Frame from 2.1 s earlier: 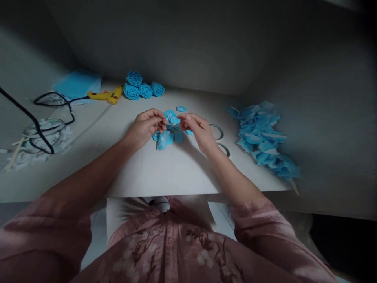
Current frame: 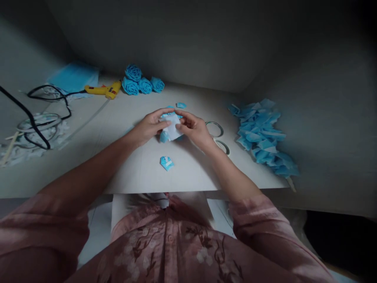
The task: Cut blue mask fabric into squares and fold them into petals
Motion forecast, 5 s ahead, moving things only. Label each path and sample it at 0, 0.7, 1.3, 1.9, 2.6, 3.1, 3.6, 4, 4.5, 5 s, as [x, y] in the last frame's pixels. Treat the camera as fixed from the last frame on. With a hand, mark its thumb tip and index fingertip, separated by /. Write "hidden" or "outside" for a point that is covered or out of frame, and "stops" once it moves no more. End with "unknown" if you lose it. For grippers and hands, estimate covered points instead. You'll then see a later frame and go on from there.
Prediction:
pale blue-white fabric square: [171, 126] [187, 110] [184, 113] [175, 124] [176, 118] [176, 119] [188, 110] [189, 116] [185, 122] [174, 117]
folded blue petal: [164, 137] [166, 126] [161, 132] [160, 139] stops
left hand: [174, 122]/[175, 111] [169, 124]/[171, 109] [166, 130]/[170, 127] [171, 111]/[169, 126] [176, 125]/[169, 128] [175, 125]/[168, 130] [176, 123]/[172, 131] [171, 144]/[184, 122] [168, 109]/[172, 121] [175, 118]/[169, 123]
right hand: [174, 125]/[172, 113] [191, 108]/[192, 98] [191, 110]/[192, 96] [180, 120]/[178, 103] [183, 115]/[180, 108] [181, 115]/[183, 120] [204, 101]/[202, 108] [208, 101]/[202, 106] [201, 105]/[197, 110] [189, 107]/[179, 105]

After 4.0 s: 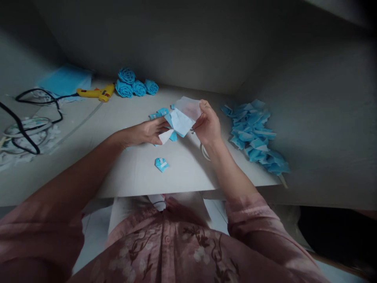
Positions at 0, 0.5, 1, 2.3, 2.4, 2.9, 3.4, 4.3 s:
pale blue-white fabric square: [183, 117] [179, 123] [168, 118] [178, 118] [178, 119] [167, 123] [160, 119] [164, 125]
left hand: [165, 145]/[178, 123] [162, 111]/[166, 122] [168, 119]/[163, 124] [161, 110]/[163, 119] [161, 110]/[163, 119] [166, 121]/[160, 122] [159, 109]/[154, 113] [166, 118]/[165, 117]
right hand: [200, 102]/[195, 107] [193, 106]/[190, 111] [181, 108]/[173, 107] [182, 111]/[186, 95] [181, 112]/[184, 95] [174, 118]/[177, 98] [164, 132]/[162, 126] [167, 126]/[170, 127]

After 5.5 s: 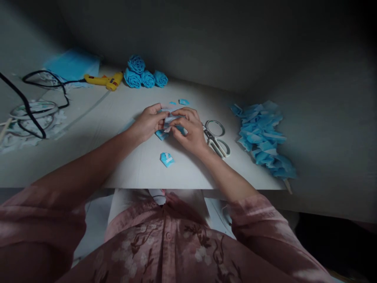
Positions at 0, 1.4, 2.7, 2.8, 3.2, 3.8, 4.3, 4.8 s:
pale blue-white fabric square: [170, 119] [170, 116] [172, 110] [173, 109] [172, 106] [173, 107] [181, 119] [175, 118]
left hand: [172, 114]/[172, 110] [171, 116]/[175, 104] [171, 110]/[171, 100] [171, 116]/[171, 99] [170, 114]/[166, 92] [168, 116]/[166, 91] [176, 127]/[178, 104] [173, 123]/[173, 101]
right hand: [173, 126]/[170, 127] [171, 125]/[172, 117] [172, 124]/[173, 123] [173, 124]/[173, 123] [195, 105]/[191, 103] [181, 119]/[179, 109] [187, 111]/[187, 113] [181, 123]/[179, 121]

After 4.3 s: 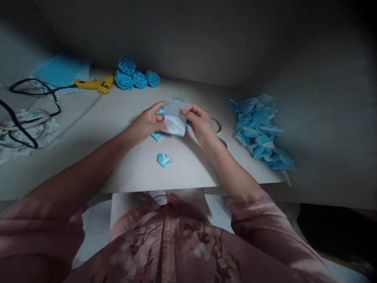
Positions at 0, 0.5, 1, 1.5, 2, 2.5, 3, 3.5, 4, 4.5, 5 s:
pale blue-white fabric square: [175, 119] [169, 118] [170, 117] [168, 123] [171, 125] [173, 123] [175, 120] [174, 118] [174, 118] [172, 119] [176, 114]
left hand: [171, 127]/[171, 103] [167, 123]/[166, 101] [168, 125]/[170, 101] [168, 125]/[169, 102] [170, 125]/[170, 98] [167, 124]/[167, 94] [169, 116]/[162, 90] [170, 117]/[167, 98] [170, 113]/[168, 100] [173, 128]/[172, 102] [168, 108]/[163, 110]
right hand: [180, 110]/[180, 112] [175, 123]/[173, 121] [171, 120]/[169, 104] [169, 128]/[163, 111] [175, 112]/[175, 118] [175, 118]/[170, 118] [179, 113]/[176, 117] [180, 114]/[178, 116] [177, 112]/[179, 116] [178, 114]/[179, 116] [182, 110]/[184, 113]

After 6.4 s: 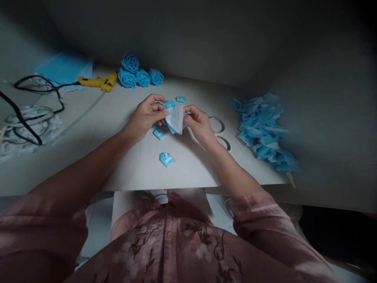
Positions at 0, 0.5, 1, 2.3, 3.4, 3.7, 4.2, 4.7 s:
pale blue-white fabric square: [175, 119] [174, 117] [174, 119] [175, 113] [177, 110] [175, 112] [173, 115] [174, 121]
left hand: [168, 114]/[166, 103] [168, 105]/[164, 112] [167, 111]/[165, 106] [168, 111]/[164, 117] [170, 101]/[169, 113] [171, 105]/[167, 116] [170, 106]/[166, 114] [174, 114]/[170, 119]
right hand: [180, 116]/[181, 116] [178, 115]/[180, 117] [178, 116]/[180, 117] [181, 106]/[183, 113] [184, 105]/[184, 111] [182, 107]/[181, 113] [180, 107]/[179, 104] [170, 117]/[176, 118]

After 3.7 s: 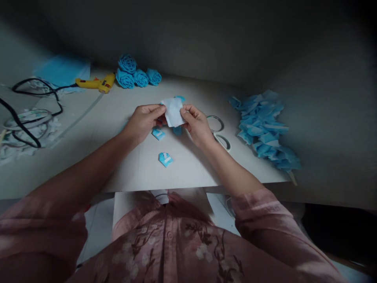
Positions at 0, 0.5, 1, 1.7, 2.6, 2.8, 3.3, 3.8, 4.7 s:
pale blue-white fabric square: [173, 112] [171, 115] [172, 121] [175, 112] [177, 116] [175, 115] [174, 114] [171, 117] [169, 115]
left hand: [169, 105]/[165, 116] [167, 105]/[165, 114] [172, 113]/[169, 119] [165, 103]/[163, 111] [169, 112]/[167, 112] [168, 114]/[166, 102] [165, 111]/[164, 100] [166, 114]/[165, 100] [169, 112]/[163, 94]
right hand: [179, 107]/[179, 112] [178, 107]/[177, 103] [168, 116]/[174, 117] [182, 104]/[181, 112] [182, 104]/[184, 113] [182, 102]/[184, 113] [182, 103]/[184, 112] [173, 111]/[174, 115] [180, 105]/[176, 102]

